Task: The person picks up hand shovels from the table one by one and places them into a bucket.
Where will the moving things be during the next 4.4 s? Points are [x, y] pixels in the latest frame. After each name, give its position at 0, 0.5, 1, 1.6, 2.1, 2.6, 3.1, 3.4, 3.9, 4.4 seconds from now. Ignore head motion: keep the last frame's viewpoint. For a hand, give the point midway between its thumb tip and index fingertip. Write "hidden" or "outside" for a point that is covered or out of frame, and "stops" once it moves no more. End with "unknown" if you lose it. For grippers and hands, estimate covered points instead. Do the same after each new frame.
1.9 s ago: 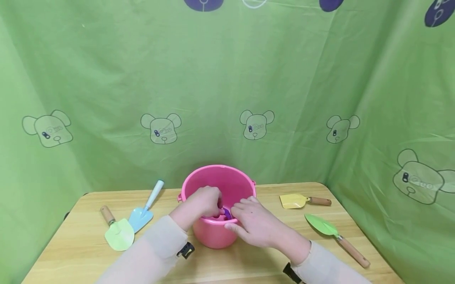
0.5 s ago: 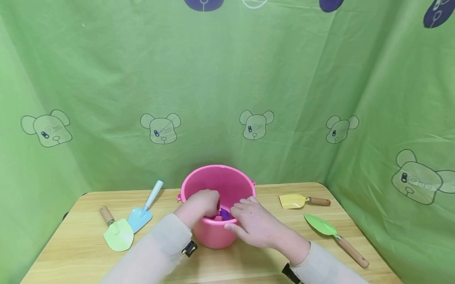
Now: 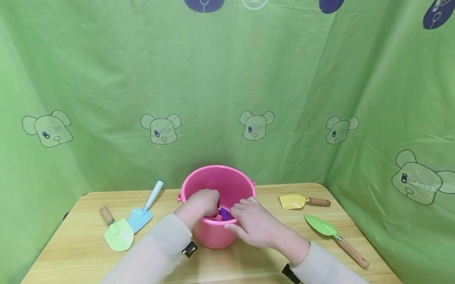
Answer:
left hand: [227, 209] [228, 207] [232, 196] [232, 184] [221, 177] [205, 172] [187, 169] [179, 169] [173, 174] [169, 179]

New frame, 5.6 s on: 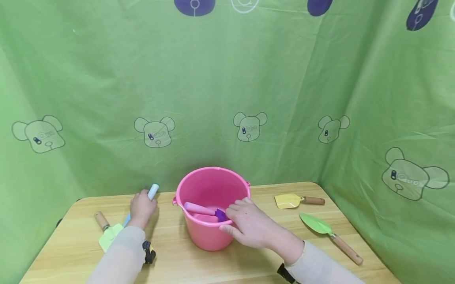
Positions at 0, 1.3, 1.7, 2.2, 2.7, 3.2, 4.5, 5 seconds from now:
light blue hand shovel: [141, 211] [142, 209] [142, 209] [141, 210] [143, 209] [146, 208] [154, 207] [157, 208]
left hand: [163, 196] [161, 197] [161, 196] [162, 195] [164, 194] [167, 191] [173, 188] [176, 188]

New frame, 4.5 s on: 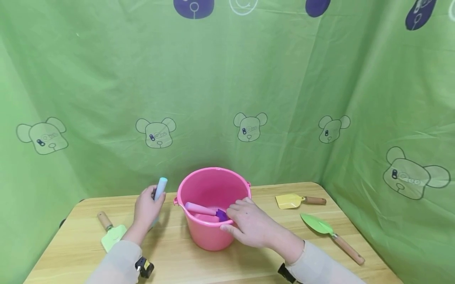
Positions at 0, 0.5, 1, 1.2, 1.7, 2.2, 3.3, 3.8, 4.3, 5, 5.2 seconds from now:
light blue hand shovel: [154, 205] [158, 205] [161, 206] [161, 207] [161, 207] [162, 210] [167, 215] [165, 209] [163, 198] [162, 189] [161, 187]
left hand: [175, 188] [177, 189] [178, 189] [179, 189] [179, 190] [179, 192] [181, 196] [179, 191] [177, 180] [176, 169] [176, 166]

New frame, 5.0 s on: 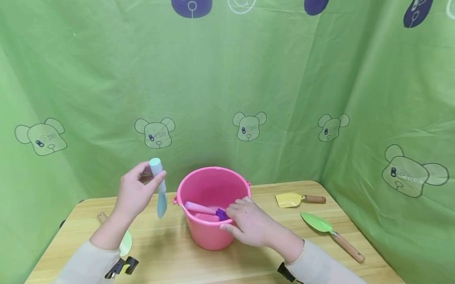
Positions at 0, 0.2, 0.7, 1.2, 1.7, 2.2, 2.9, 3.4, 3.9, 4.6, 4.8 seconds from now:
light blue hand shovel: [161, 189] [161, 187] [164, 177] [173, 174] [183, 172] [195, 171] [206, 179] [210, 182] [214, 185] [216, 190] [217, 190]
left hand: [175, 169] [175, 166] [178, 156] [186, 151] [194, 149] [206, 152] [216, 160] [220, 164] [221, 166] [224, 171] [225, 172]

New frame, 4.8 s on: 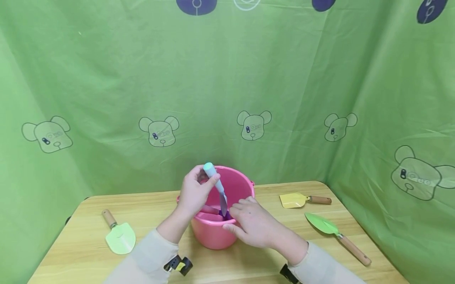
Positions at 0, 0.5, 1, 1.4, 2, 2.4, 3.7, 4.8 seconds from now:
light blue hand shovel: [220, 190] [221, 191] [224, 193] [224, 194] [221, 196] [221, 198] [220, 205] [220, 208]
left hand: [229, 172] [229, 174] [231, 175] [229, 179] [225, 186] [225, 191] [226, 204] [228, 207]

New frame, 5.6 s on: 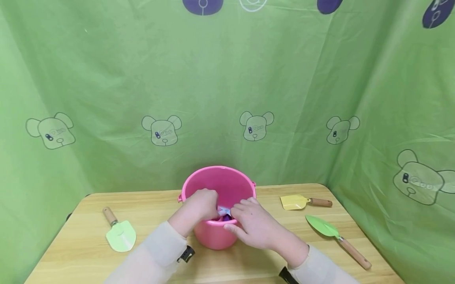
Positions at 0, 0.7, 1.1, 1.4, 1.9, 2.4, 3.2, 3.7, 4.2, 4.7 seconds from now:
left hand: [229, 211] [226, 212] [227, 212] [227, 212] [227, 210] [229, 204] [230, 195] [230, 192] [224, 189] [214, 185]

